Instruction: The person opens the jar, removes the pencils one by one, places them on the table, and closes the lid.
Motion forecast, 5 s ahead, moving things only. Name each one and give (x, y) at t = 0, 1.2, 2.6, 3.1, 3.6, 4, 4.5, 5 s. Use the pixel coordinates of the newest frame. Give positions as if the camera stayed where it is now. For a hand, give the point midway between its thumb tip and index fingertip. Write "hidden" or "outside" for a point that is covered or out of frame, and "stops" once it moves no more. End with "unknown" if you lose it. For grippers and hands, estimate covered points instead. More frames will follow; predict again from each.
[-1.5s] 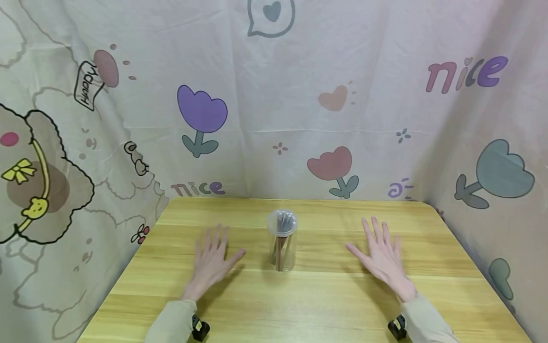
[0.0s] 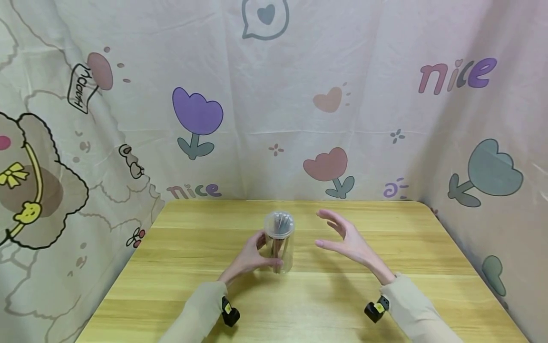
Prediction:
right hand: (314, 227) (283, 232) (280, 232) stops

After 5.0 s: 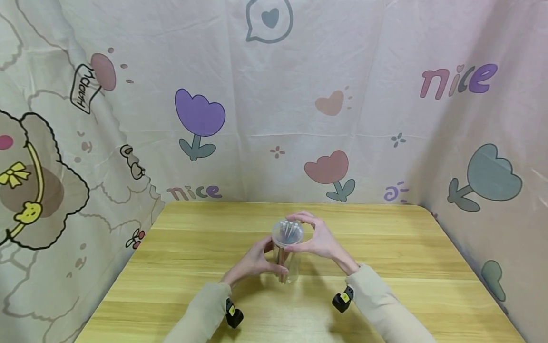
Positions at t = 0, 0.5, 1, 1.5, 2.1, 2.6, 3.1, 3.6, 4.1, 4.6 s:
right hand: (281, 236) (281, 235) (282, 235) (281, 236) (281, 236) (282, 236) (279, 234) (279, 234) (281, 233) (289, 226)

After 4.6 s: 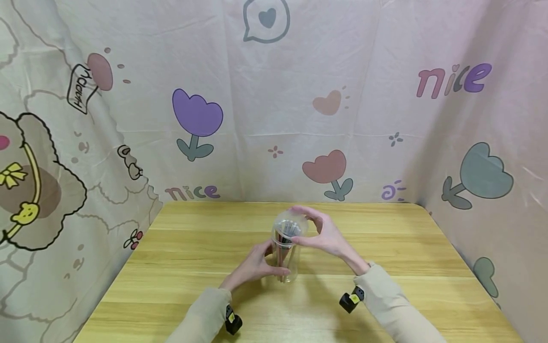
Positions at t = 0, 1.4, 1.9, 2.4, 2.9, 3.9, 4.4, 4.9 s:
clear round jar lid: (291, 225) (321, 251) (319, 272) (318, 278) stops
right hand: (287, 225) (316, 254) (315, 271) (312, 280) (311, 283) (312, 265) (314, 233) (300, 229)

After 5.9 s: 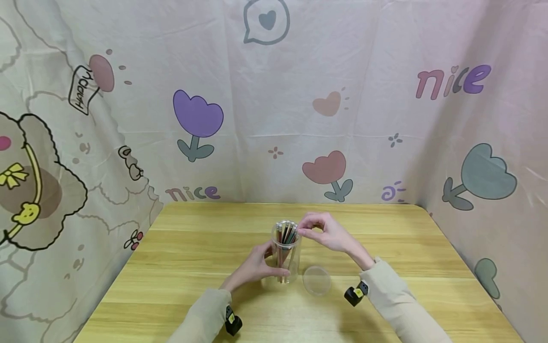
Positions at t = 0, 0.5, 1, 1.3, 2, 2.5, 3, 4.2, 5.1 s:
yellow pencil: (290, 252) (290, 248) (292, 243) (292, 242) (301, 227) (313, 223) (330, 211) (353, 234) (346, 256)
right hand: (293, 235) (295, 228) (300, 220) (303, 219) (324, 206) (336, 207) (357, 199) (365, 203) (343, 225)

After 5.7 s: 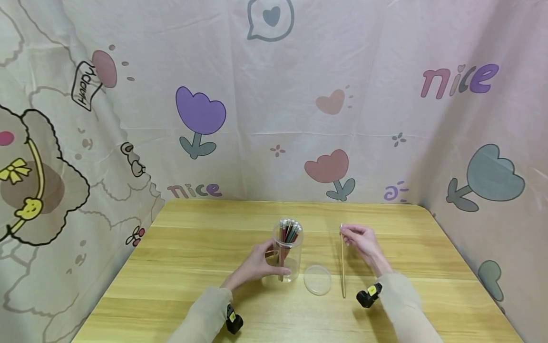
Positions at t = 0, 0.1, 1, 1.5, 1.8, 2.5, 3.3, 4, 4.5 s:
right hand: (336, 231) (334, 233) (334, 239) (332, 241) (331, 242) (332, 242) (330, 239) (331, 237) (331, 230)

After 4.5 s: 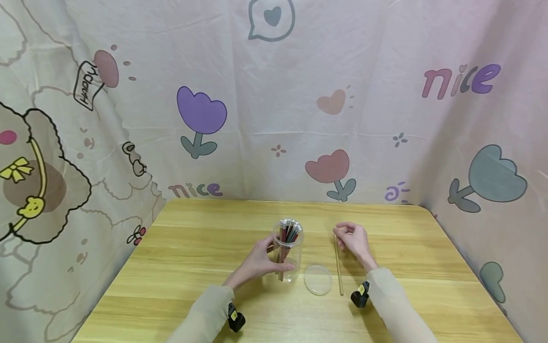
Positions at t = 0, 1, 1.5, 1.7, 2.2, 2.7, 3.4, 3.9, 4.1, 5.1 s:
green pencil: hidden hidden hidden hidden hidden (289, 246) (290, 246) (292, 241) (296, 239) (303, 229)
right hand: (331, 230) (311, 221) (296, 223) (293, 224) (291, 228) (292, 230) (289, 229) (294, 220) (298, 215) (317, 203)

